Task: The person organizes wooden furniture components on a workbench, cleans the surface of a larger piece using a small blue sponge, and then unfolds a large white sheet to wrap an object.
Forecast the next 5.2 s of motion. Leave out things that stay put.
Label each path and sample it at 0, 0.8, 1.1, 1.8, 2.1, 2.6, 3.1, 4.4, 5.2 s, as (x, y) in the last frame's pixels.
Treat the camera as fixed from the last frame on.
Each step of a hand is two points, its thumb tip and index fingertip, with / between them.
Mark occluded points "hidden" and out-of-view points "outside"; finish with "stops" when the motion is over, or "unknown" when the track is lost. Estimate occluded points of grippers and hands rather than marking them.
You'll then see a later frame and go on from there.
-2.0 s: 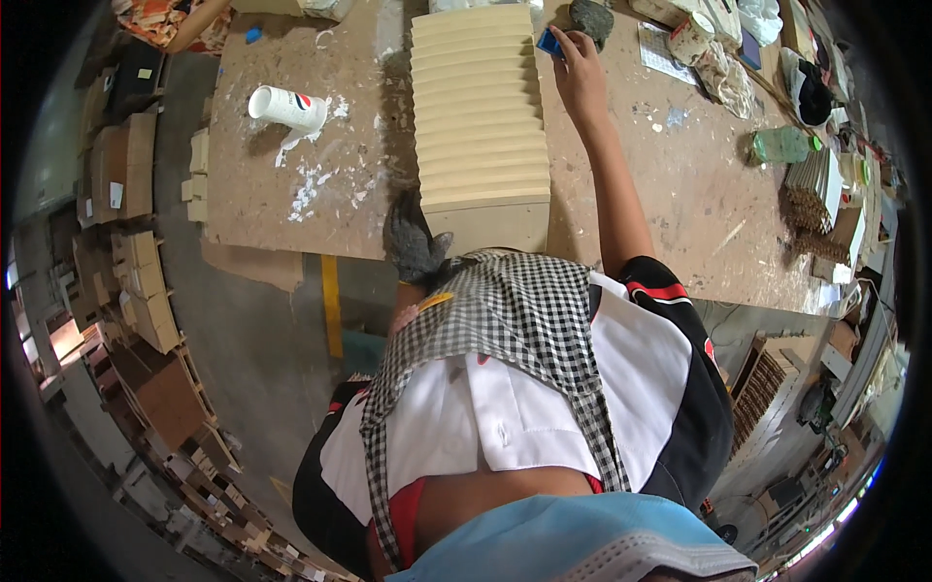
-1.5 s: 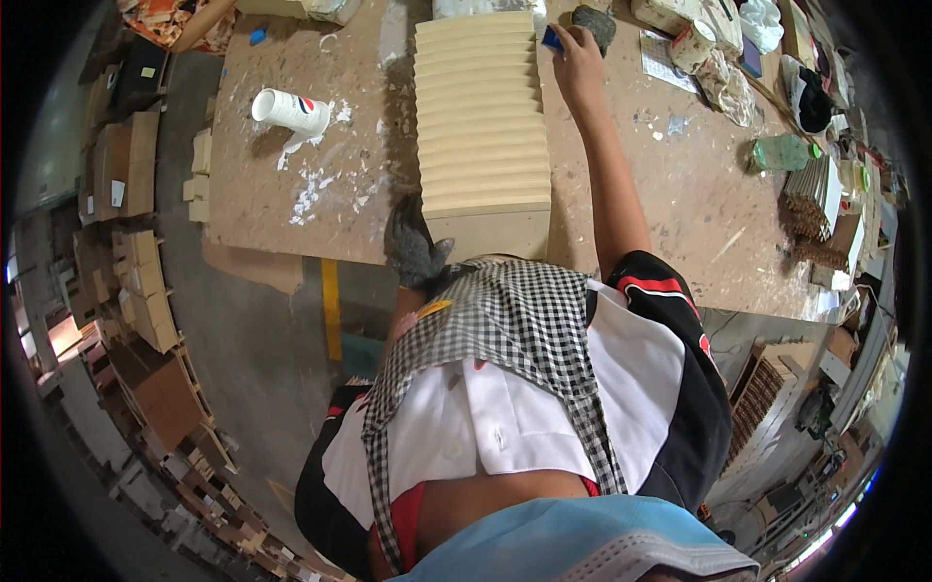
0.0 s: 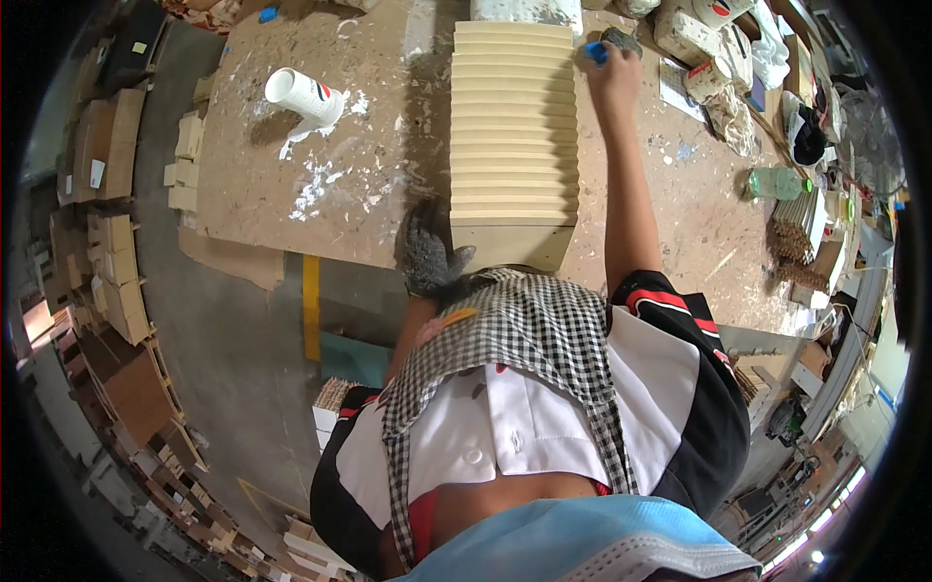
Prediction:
small blue sponge: (596, 52) (498, 31) (592, 33) (522, 25) (626, 42) (465, 52) (600, 67) (615, 85) (557, 77)
right hand: (582, 54)/(598, 45) (498, 41)/(505, 22) (585, 37)/(600, 24) (520, 37)/(530, 20) (620, 47)/(631, 44) (470, 61)/(476, 48) (585, 72)/(598, 58) (602, 91)/(615, 74) (549, 85)/(565, 74)

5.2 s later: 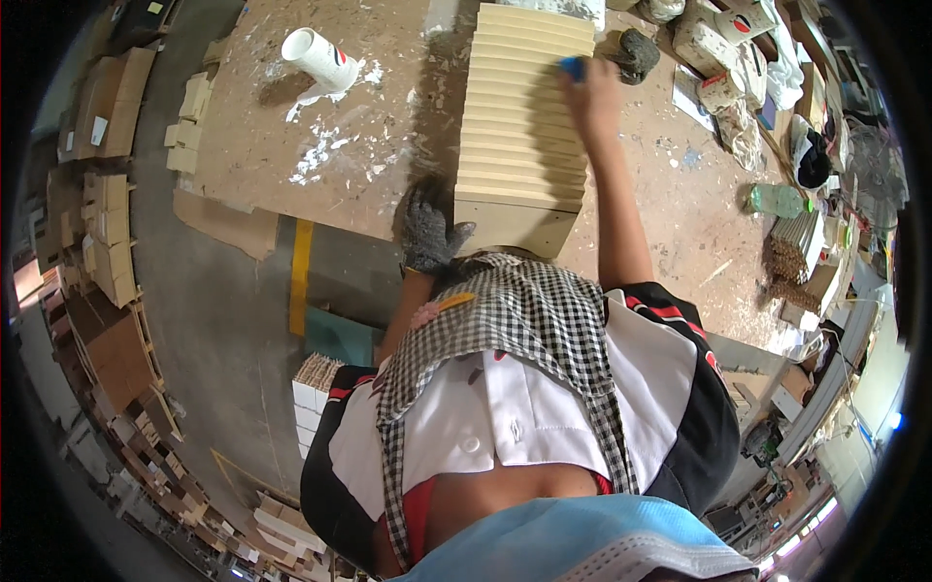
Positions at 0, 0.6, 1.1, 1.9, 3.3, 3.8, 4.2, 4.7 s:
small blue sponge: (572, 67) (445, 66) (629, 101) (466, 57) (464, 27) (481, 10) outside (530, 16)
left hand: (474, 225)/(453, 181) (475, 224)/(452, 179) (472, 222)/(452, 179) (477, 220)/(454, 175) (478, 223)/(451, 179) (479, 222)/(454, 179) (478, 226)/(454, 181) (451, 233)/(424, 192)
right hand: (564, 74)/(580, 65) (449, 79)/(459, 58) (616, 101)/(632, 89) (474, 67)/(465, 41) (482, 25)/(468, 19) (493, 4)/outside (503, 3)/outside (567, 23)/(574, 1)

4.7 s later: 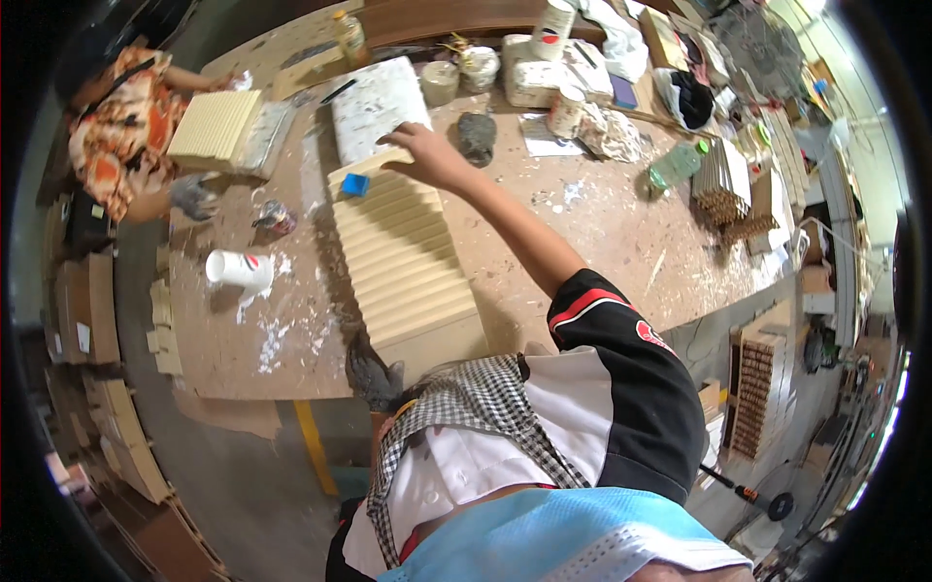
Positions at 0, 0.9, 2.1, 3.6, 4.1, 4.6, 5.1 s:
large white cloth sheet: (622, 41) (601, 30) (751, 193) (488, 335) (446, 309) (501, 339) (518, 306)
left hand: (402, 366)/(367, 342) (337, 418)/(305, 415) (560, 341)/(546, 267) (228, 368)/(210, 356) (191, 315)/(188, 313) (161, 336)/(163, 334) (272, 384)/(271, 373)
right hand: (393, 166)/(389, 145) (609, 58)/(616, 53) unknown

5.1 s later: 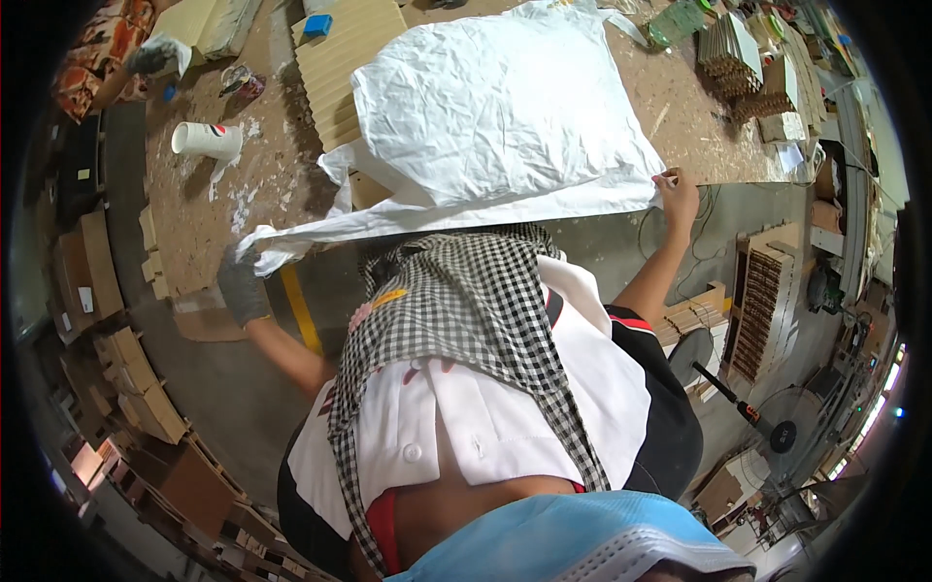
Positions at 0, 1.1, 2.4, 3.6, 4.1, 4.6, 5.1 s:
large white cloth sheet: (495, 116) (481, 134) (444, 109) (292, 118) (405, 75) (413, 114) (398, 126)
left hand: (248, 248)/(247, 238) (301, 268)/(292, 252) (243, 209)/(235, 200) (221, 71)/(214, 56) (379, 195)/(377, 170) (429, 224)/(420, 212) unknown
right hand: (658, 179)/(668, 174) (697, 447)/(657, 462) (641, 99)/(623, 84) outside (614, 34)/(627, 42) (530, 6)/(542, 13) (436, 4)/(437, 1)

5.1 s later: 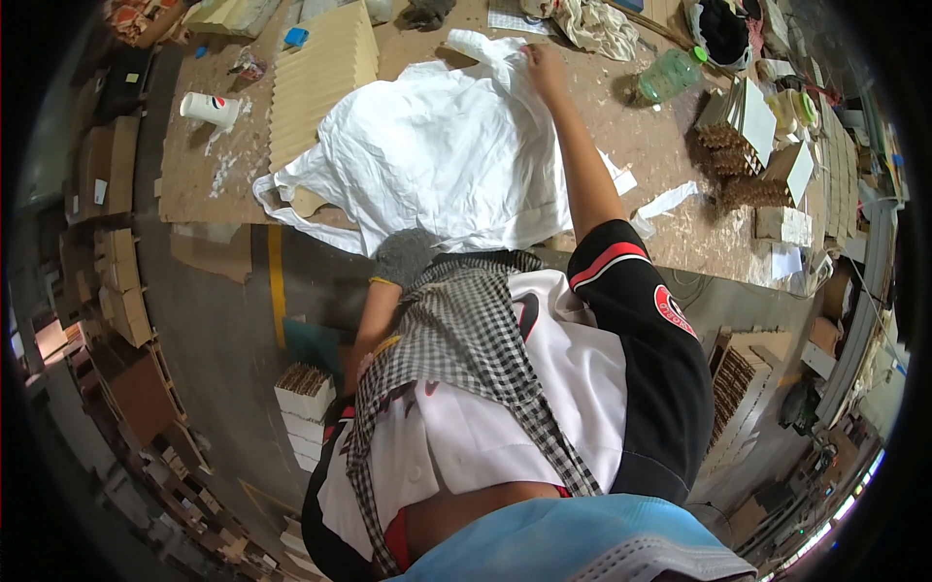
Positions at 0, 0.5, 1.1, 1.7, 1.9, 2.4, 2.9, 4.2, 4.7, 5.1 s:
large white cloth sheet: (444, 157) (436, 153) (442, 157) (470, 124) (479, 147) (452, 153) (494, 145) (555, 134) (562, 149) (540, 154)
dark utility knife: (559, 29) (554, 28) (617, 171) (694, 137) (676, 166) (550, 174) (471, 214) (615, 224) (693, 252) (598, 269)
right hand: (516, 56)/(519, 52) (554, 38)/(573, 43) (609, 181)/(627, 179) (685, 140)/(695, 147) (669, 168)/(679, 165) (552, 175)/(550, 173) (454, 218)/(468, 203) (593, 220)/(613, 227) (689, 241)/(700, 242) (576, 257)/(589, 257)

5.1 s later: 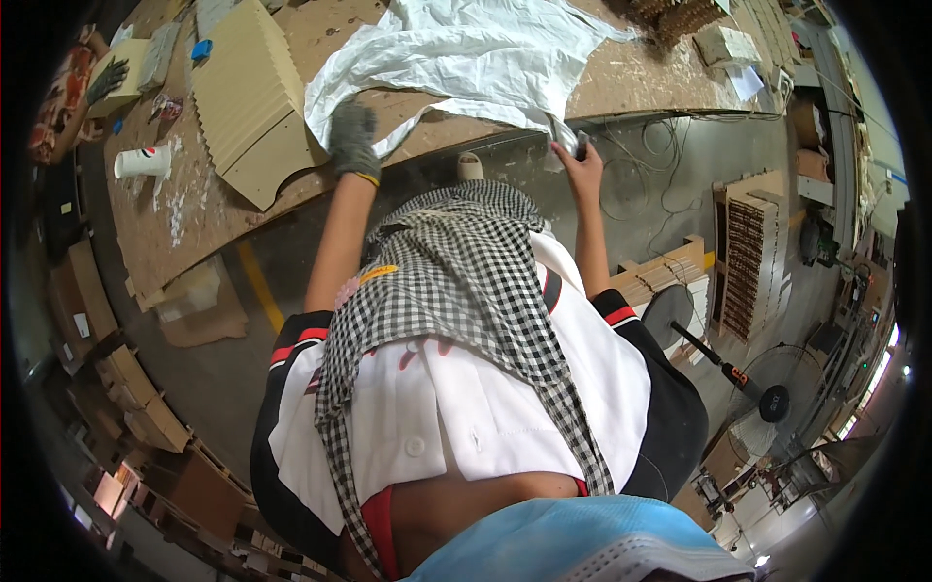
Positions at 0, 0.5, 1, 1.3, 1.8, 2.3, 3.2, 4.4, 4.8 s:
large white cloth sheet: (473, 61) (464, 61) (432, 48) (422, 48) (429, 58) (451, 60) (482, 61) stops
dark utility knife: (581, 147) (517, 99) (533, 39) (520, 27) (520, 54) (507, 124) (474, 125) (470, 122) (513, 173)
left hand: (351, 105)/(355, 96) (475, 148)/(474, 131) (367, 142)/(366, 137) (427, 125)/(427, 110) (437, 153)/(433, 134) (457, 128)/(464, 111) (466, 128)/(479, 93) stops
right hand: (554, 147)/(566, 144) (497, 103)/(512, 98) (515, 41)/(525, 39) (501, 33)/(514, 16) (501, 75)/(513, 50) (506, 122)/(505, 115) (484, 127)/(487, 126) (478, 127)/(482, 126) (520, 181)/(521, 176)

